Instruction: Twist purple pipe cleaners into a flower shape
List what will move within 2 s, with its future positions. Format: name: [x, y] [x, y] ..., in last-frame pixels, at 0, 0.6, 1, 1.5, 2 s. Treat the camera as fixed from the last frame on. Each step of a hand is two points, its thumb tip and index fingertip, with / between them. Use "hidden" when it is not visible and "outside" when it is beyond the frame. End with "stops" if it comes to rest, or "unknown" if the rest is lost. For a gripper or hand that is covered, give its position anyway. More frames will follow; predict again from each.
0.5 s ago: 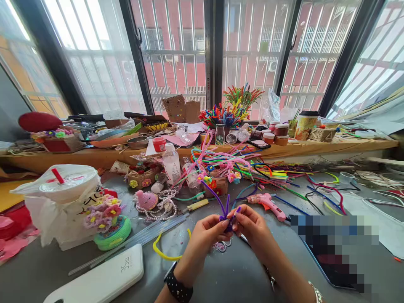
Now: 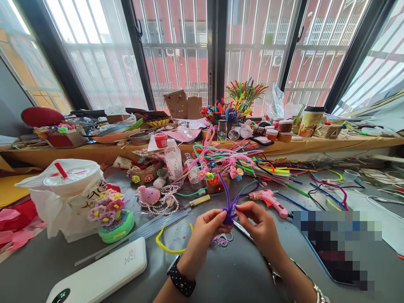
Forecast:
right hand: [237, 214]/[236, 213] [238, 217]/[236, 215] [238, 221]/[230, 219] [236, 222]/[227, 219] [239, 220]/[229, 215]

